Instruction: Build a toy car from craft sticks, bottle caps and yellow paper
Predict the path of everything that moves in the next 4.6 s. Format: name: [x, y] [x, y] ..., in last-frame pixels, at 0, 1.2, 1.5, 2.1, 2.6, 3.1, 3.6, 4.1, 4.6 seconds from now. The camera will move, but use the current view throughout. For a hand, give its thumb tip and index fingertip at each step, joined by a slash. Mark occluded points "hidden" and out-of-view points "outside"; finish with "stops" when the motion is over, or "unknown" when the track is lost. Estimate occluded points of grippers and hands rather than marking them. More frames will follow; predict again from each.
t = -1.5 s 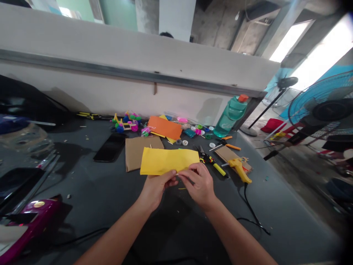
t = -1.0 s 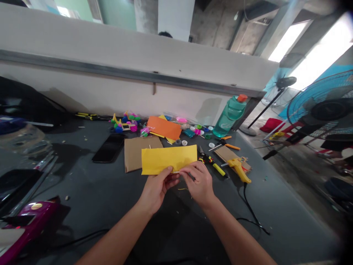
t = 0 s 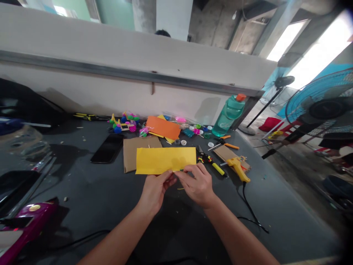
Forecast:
yellow paper strip: [166, 160] [167, 160] [167, 161] [171, 154] [169, 156] [169, 155] [166, 156] [166, 157] [133, 145]
left hand: [174, 170]/[172, 168] [174, 171]/[173, 164] [175, 171]/[173, 164] [178, 171]/[175, 170] [176, 169]/[173, 167] [175, 169]/[172, 167] [169, 165]/[167, 164] [165, 163]/[163, 163] [141, 152]/[137, 151]
right hand: [182, 174]/[176, 174] [179, 175]/[177, 175] [179, 175]/[178, 175] [181, 170]/[181, 172] [179, 171]/[179, 172] [179, 172]/[178, 173] [187, 166]/[192, 152] [191, 165]/[196, 153] [199, 171]/[209, 166]

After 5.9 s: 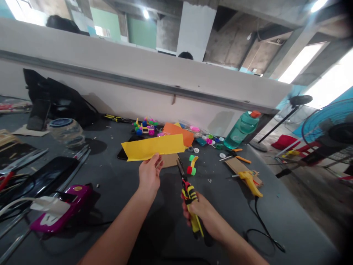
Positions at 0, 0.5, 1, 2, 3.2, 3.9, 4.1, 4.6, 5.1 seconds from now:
yellow paper strip: [154, 147] [151, 147] [154, 146] [155, 146] [149, 141] [170, 146] [175, 148] [178, 151] [165, 144]
yellow and black snips: [191, 195] [171, 182] [171, 181] [172, 181] [193, 175] [182, 187] stops
left hand: [159, 155]/[156, 154] [156, 154]/[153, 152] [158, 154]/[156, 152] [159, 155]/[158, 153] [151, 148]/[146, 147] [160, 153]/[159, 151] [163, 156]/[164, 153] [167, 157]/[170, 156] [159, 149]/[157, 147]
right hand: [189, 206]/[185, 198] [168, 191]/[169, 188] [169, 191]/[168, 187] [170, 190]/[168, 185] [187, 182]/[185, 174] unknown

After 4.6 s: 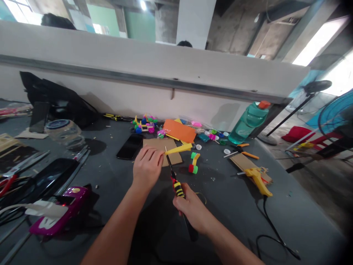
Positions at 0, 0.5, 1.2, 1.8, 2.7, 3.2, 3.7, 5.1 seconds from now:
yellow paper strip: [175, 149] [163, 143] [158, 146] [171, 153] [183, 156] [187, 159] [160, 142] [161, 141]
yellow and black snips: [179, 191] [179, 189] [178, 189] [180, 190] [192, 194] [192, 194] [192, 194] [178, 189]
left hand: [164, 156]/[167, 155] [156, 148]/[154, 146] [165, 154]/[165, 153] [168, 154]/[166, 156] [191, 170]/[190, 169] [177, 162]/[174, 157] [156, 150]/[150, 145] [153, 149]/[147, 143]
right hand: [177, 199]/[177, 195] [184, 202]/[186, 185] [183, 203]/[185, 182] [183, 198]/[185, 184] [191, 174]/[187, 171] [194, 175]/[189, 177] [208, 167]/[205, 166] [176, 196]/[173, 193]

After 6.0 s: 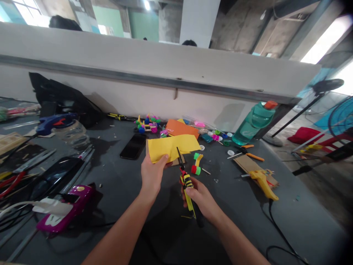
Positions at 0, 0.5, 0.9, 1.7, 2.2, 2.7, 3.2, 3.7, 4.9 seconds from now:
yellow paper strip: [173, 147] [174, 147] [174, 148] [176, 147] [158, 141] [161, 149] [167, 151] [163, 154] [163, 154]
yellow and black snips: [187, 182] [189, 181] [189, 181] [189, 181] [221, 168] [221, 171] [226, 171] stops
toy car with bottle cap wheels: [197, 163] [197, 163] [197, 163] [197, 163] [197, 163] [197, 163] [197, 164] [186, 178] [188, 170]
left hand: [169, 154]/[164, 148] [171, 155]/[165, 148] [171, 155]/[165, 149] [171, 155]/[165, 149] [153, 150]/[147, 146] [154, 154]/[143, 147] [161, 155]/[159, 142] [181, 170]/[185, 165] [182, 173]/[184, 165]
right hand: [185, 189]/[182, 186] [187, 188]/[184, 185] [187, 188]/[184, 184] [186, 188]/[184, 185] [220, 175]/[210, 165] [217, 177]/[228, 174] [200, 157]/[198, 156] [189, 170]/[184, 167] [197, 175]/[193, 168]

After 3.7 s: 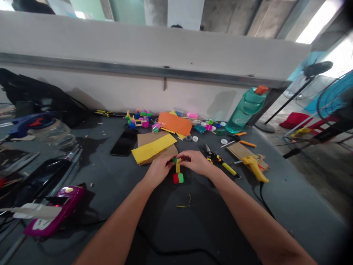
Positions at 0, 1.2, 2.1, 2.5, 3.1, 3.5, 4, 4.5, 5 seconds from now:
toy car with bottle cap wheels: [178, 170] [181, 162] [181, 162] [185, 164] [187, 167] [180, 168] [182, 165] stops
left hand: [173, 163]/[178, 157] [175, 165]/[176, 157] [177, 167]/[176, 155] [183, 175]/[182, 169] [175, 162]/[177, 158] [177, 163]/[180, 158] [176, 165]/[181, 156] [175, 162]/[180, 160] [177, 164]/[183, 163]
right hand: [182, 162]/[177, 159] [190, 166]/[186, 160] [188, 167]/[185, 161] [189, 160]/[182, 152] [191, 160]/[186, 157] [184, 165]/[185, 161] [185, 161]/[187, 158] [187, 159]/[186, 158] [186, 159]/[184, 159]

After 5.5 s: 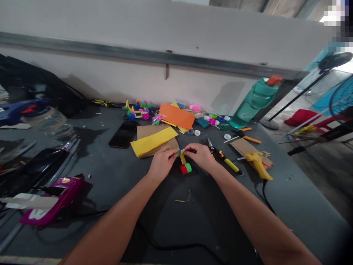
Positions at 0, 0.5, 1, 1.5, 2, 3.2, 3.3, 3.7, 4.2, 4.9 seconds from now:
yellow paper strip: [154, 141] [154, 141] [154, 141] [154, 141] [154, 141] [165, 138] [172, 140] [179, 137] [173, 140] [167, 136]
toy car with bottle cap wheels: [184, 160] [177, 159] [177, 154] [178, 151] [178, 151] [191, 136] [191, 136] hidden hidden hidden
left hand: [178, 154]/[181, 152] [177, 152]/[178, 151] [178, 151]/[179, 151] [177, 151]/[178, 150] [176, 151]/[176, 151] [153, 145]/[158, 143] [155, 145]/[162, 141] [164, 147]/[163, 132] [174, 148]/[172, 145] [167, 144]/[165, 145]
right hand: [184, 152]/[183, 153] [185, 155]/[181, 145] [183, 153]/[181, 145] [182, 154]/[180, 146] [181, 156]/[179, 148] [206, 136]/[206, 128] [197, 136]/[194, 141] [187, 143]/[190, 144] [184, 145]/[185, 144] [182, 148]/[184, 147]

